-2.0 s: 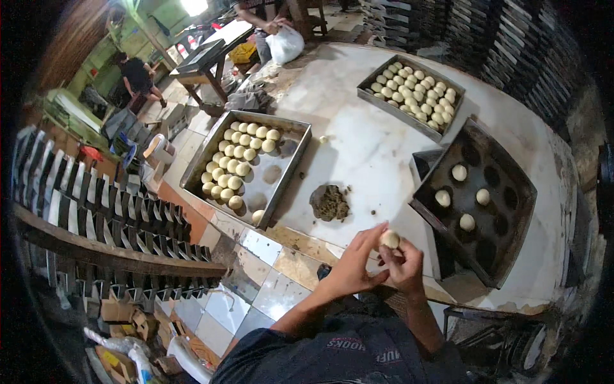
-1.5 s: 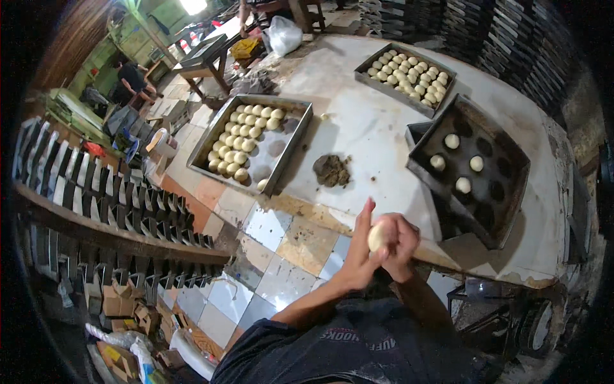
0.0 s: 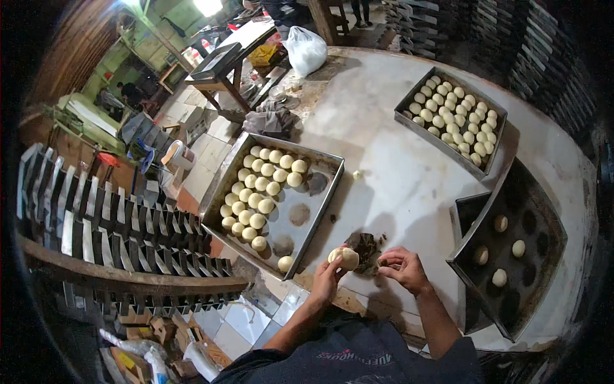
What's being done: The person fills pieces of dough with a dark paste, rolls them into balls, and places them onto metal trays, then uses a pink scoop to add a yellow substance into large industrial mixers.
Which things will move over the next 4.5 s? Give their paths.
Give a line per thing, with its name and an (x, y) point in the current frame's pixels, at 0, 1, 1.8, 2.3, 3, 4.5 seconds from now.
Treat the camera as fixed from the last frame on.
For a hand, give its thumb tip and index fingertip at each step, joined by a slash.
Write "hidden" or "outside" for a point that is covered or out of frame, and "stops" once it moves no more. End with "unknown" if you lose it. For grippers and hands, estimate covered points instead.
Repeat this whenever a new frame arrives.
pale dough ball: (343, 258) (334, 259) (264, 345) (305, 357) (448, 328) (534, 219)
left hand: (342, 257)/(348, 247) (335, 264)/(339, 252) (251, 363)/(247, 340) (300, 375)/(289, 362) (480, 351)/(491, 312) (283, 246)/(280, 233)
right hand: (381, 270)/(380, 259) (341, 269)/(335, 257) (258, 364)/(252, 360) (293, 380)/(293, 376) (475, 350)/(479, 339) (468, 253)/(468, 243)

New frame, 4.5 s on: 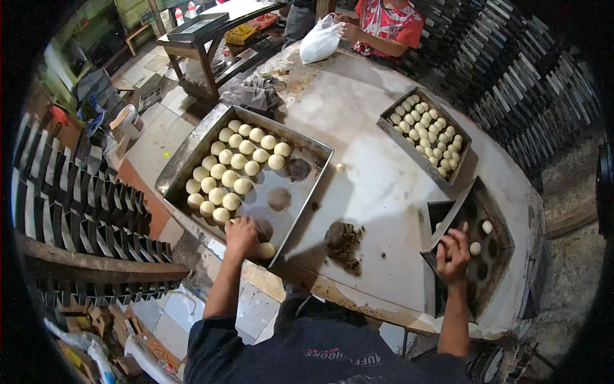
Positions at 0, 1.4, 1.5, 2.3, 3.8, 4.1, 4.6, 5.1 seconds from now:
pale dough ball: (232, 225) (358, 342) (301, 346) (338, 269) (254, 324) (234, 374) outside (449, 321)
left hand: (254, 232)/(251, 217) (362, 355)/(345, 317) (314, 358)/(313, 324) (330, 266)/(341, 262) (269, 328)/(242, 287) (254, 372)/(244, 364) outside/(294, 381) (456, 326)/(454, 308)
right hand: (446, 245)/(447, 237) (361, 337)/(360, 325) (308, 343)/(307, 331) (348, 268)/(348, 260) (273, 325)/(274, 322) (246, 370)/(244, 361) outside (448, 327)/(450, 317)

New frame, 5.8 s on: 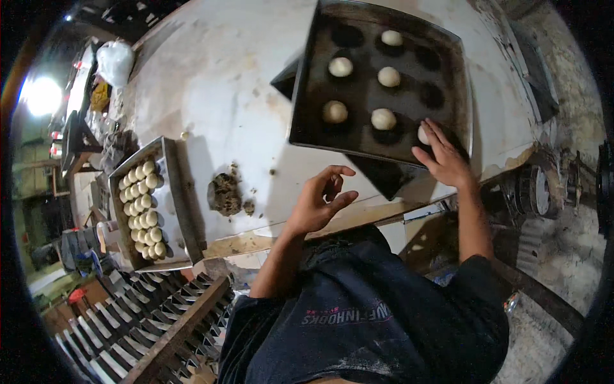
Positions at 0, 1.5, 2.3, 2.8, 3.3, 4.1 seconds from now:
pale dough ball: hidden (301, 254) (230, 280) (220, 206) (186, 207) (211, 356)
left hand: (357, 196)/(354, 177) (296, 276)/(262, 236) (222, 288)/(224, 268) (224, 205)/(224, 191) (205, 210)/(177, 200) (228, 339)/(204, 334)
right hand: (420, 145)/(430, 122) (295, 250)/(290, 239) (257, 198)/(254, 190) (231, 205)/(216, 196) (193, 211)/(194, 197) (217, 350)/(206, 347)

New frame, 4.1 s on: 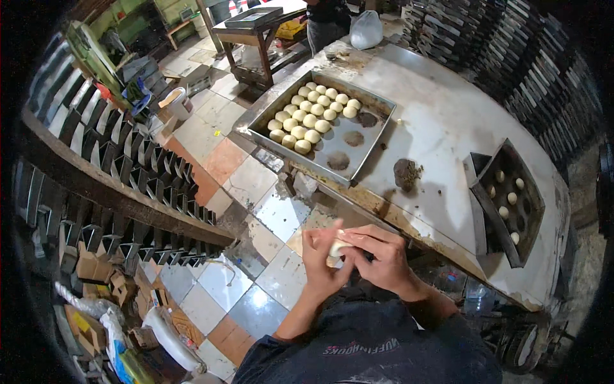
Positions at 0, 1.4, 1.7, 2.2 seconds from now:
pale dough ball: (339, 249) (534, 212) (522, 214) (525, 193)
left hand: (350, 254)/(344, 226) (497, 240)/(497, 228) (455, 211)/(453, 203) (316, 134)/(305, 133)
right hand: (345, 251)/(347, 235) (532, 214)/(529, 213) (519, 219)/(524, 209) (505, 208)/(505, 206)

